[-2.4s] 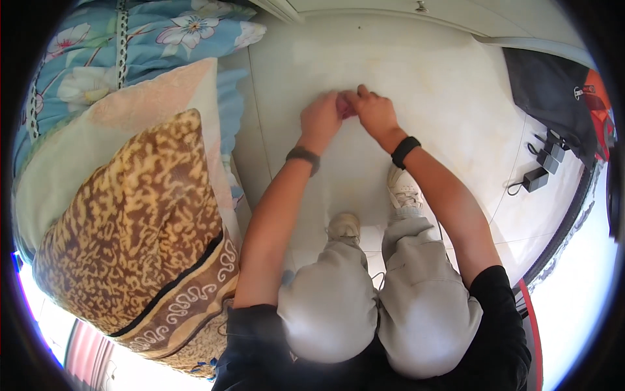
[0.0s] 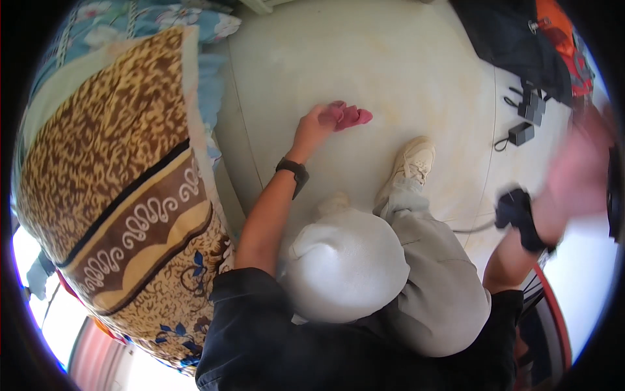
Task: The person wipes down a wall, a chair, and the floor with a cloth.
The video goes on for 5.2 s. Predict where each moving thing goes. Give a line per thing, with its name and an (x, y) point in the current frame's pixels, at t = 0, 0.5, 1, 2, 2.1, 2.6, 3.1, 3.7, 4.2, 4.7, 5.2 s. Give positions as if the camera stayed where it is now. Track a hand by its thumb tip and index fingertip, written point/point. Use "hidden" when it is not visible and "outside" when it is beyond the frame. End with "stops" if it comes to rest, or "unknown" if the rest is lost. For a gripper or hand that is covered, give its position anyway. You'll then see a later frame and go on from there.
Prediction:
pink cleaning cloth: (346, 115) (322, 126) (331, 96) (351, 95) (360, 82) (389, 106) (370, 120) hidden hidden (350, 142) (345, 129)
left hand: (326, 120)/(323, 113) (317, 137)/(310, 122) (327, 96)/(329, 87) (338, 91)/(347, 84) (348, 77)/(355, 72) (382, 104)/(385, 102) (360, 118)/(366, 111) (336, 145)/(335, 141) (341, 145)/(340, 140) (341, 138)/(344, 138) (334, 122)/(335, 123)

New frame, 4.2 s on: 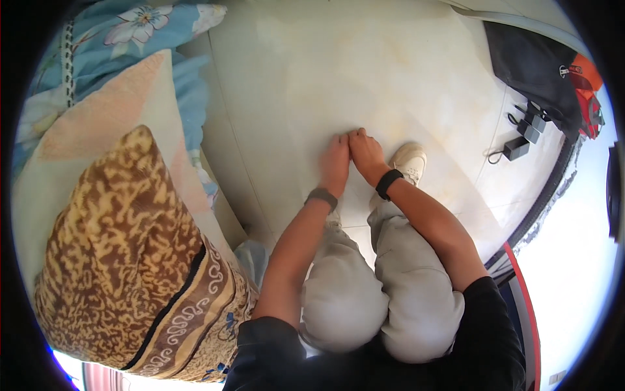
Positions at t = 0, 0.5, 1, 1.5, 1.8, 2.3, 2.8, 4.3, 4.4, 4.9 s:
pink cleaning cloth: hidden (356, 147) (353, 133) (316, 142) (350, 176) (346, 180) (317, 138) (394, 156) (400, 167) (388, 208)
left hand: (347, 149)/(346, 144) (348, 142)/(350, 142) (342, 126)/(342, 126) (308, 147)/(309, 145) (339, 175)/(338, 174) (340, 183)/(336, 181) (315, 143)/(307, 141) (386, 151)/(384, 150) (393, 163)/(391, 163) (382, 202)/(380, 204)
right hand: (355, 149)/(354, 141) (363, 146)/(358, 138) (360, 132)/(353, 123) (325, 142)/(315, 136) (360, 180)/(350, 174) (354, 181)/(347, 177) (329, 139)/(319, 134) (401, 161)/(396, 151) (405, 173)/(402, 161) (388, 212)/(391, 204)

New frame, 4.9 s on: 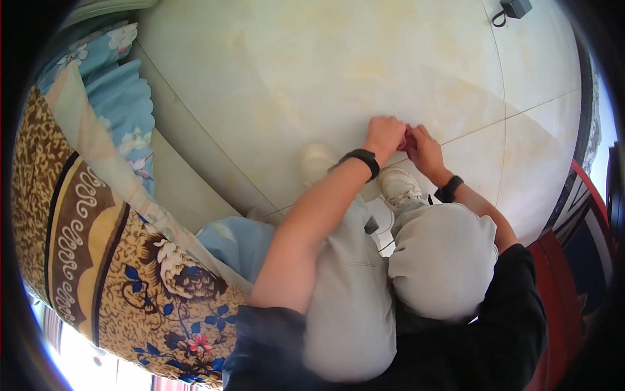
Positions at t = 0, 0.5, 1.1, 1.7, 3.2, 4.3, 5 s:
pink cleaning cloth: (407, 139) (305, 52) (369, 148) (291, 76) (267, 123) (364, 101) (380, 105)
left hand: (395, 134)/(394, 137) (289, 53)/(292, 55) (366, 152)/(363, 153) (278, 77)/(282, 78) (262, 131)/(259, 130) (348, 113)/(348, 110) (367, 105)/(364, 104)
right hand: (410, 144)/(407, 132) (312, 51)/(300, 43) (376, 150)/(366, 141) (296, 78)/(290, 67) (274, 119)/(267, 119) (373, 105)/(364, 99) (385, 113)/(380, 102)

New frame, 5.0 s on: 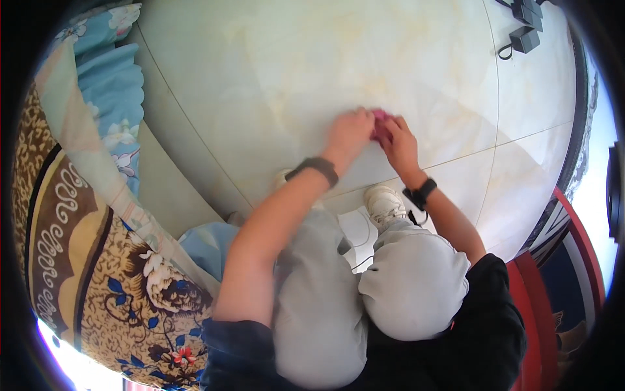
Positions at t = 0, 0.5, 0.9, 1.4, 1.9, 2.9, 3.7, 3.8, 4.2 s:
pink cleaning cloth: (380, 125) (393, 76) (388, 67) (383, 166) outside hidden hidden hidden hidden
left hand: (366, 123)/(364, 122) (379, 77)/(378, 73) (375, 71)/(372, 69) (376, 161)/(373, 155) outside unknown
right hand: (383, 133)/(381, 122) (399, 84)/(390, 68) (399, 73)/(391, 61) (393, 171)/(386, 160) outside unknown

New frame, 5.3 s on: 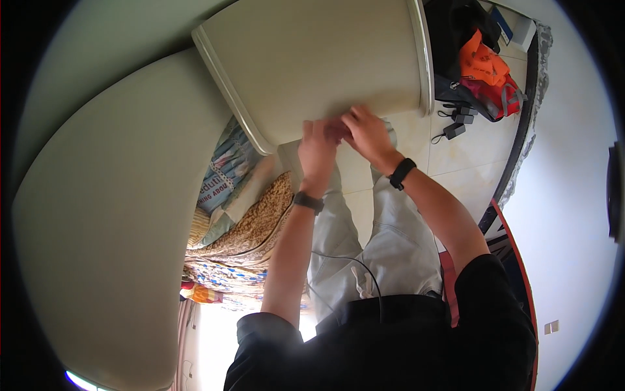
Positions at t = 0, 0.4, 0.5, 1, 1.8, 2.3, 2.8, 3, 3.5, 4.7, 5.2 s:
pink cleaning cloth: (337, 129) (420, 59) (422, 79) (405, 31) (424, 171) (425, 236) (172, 372) (151, 366) (66, 331) (169, 347) (70, 328)
left hand: (335, 134)/(331, 123) (408, 63)/(405, 54) (416, 83)/(411, 74) (397, 35)/(393, 26) (418, 173)/(416, 164) (400, 245)/(400, 224) (190, 362)/(143, 372) (156, 353)/(121, 367) unknown
right hand: (346, 133)/(344, 122) (428, 67)/(422, 51) (434, 85)/(427, 68) (417, 36)/(409, 15) (433, 169)/(431, 159) (450, 238)/(450, 228) (194, 371)/(143, 380) (165, 355)/(123, 360) unknown

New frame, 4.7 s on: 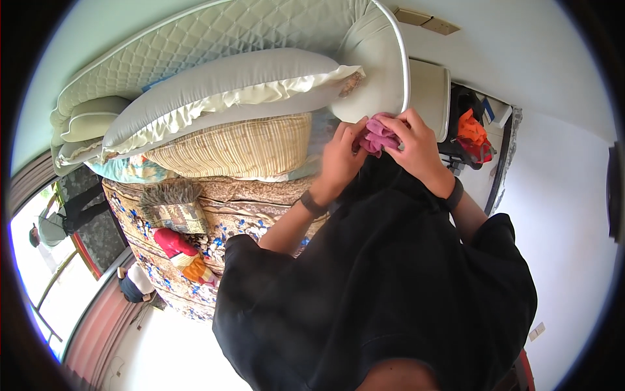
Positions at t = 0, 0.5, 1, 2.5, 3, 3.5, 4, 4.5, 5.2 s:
pink cleaning cloth: (378, 136) (396, 65) (378, 143) (403, 69) (397, 123) (393, 58) (392, 99) (398, 111) (440, 101)
left hand: (366, 144)/(366, 116) (379, 74)/(383, 44) (364, 150)/(368, 122) (389, 84)/(395, 51) (396, 141)/(401, 121) (408, 73)/(403, 55) (409, 114)/(409, 94) (401, 115)/(394, 102) (433, 108)/(429, 93)
right hand: (384, 139)/(381, 117) (401, 73)/(405, 52) (383, 149)/(386, 126) (408, 74)/(402, 51) (393, 127)/(394, 108) (389, 67)/(387, 61) (380, 106)/(384, 93) (398, 115)/(400, 109) (446, 109)/(446, 95)

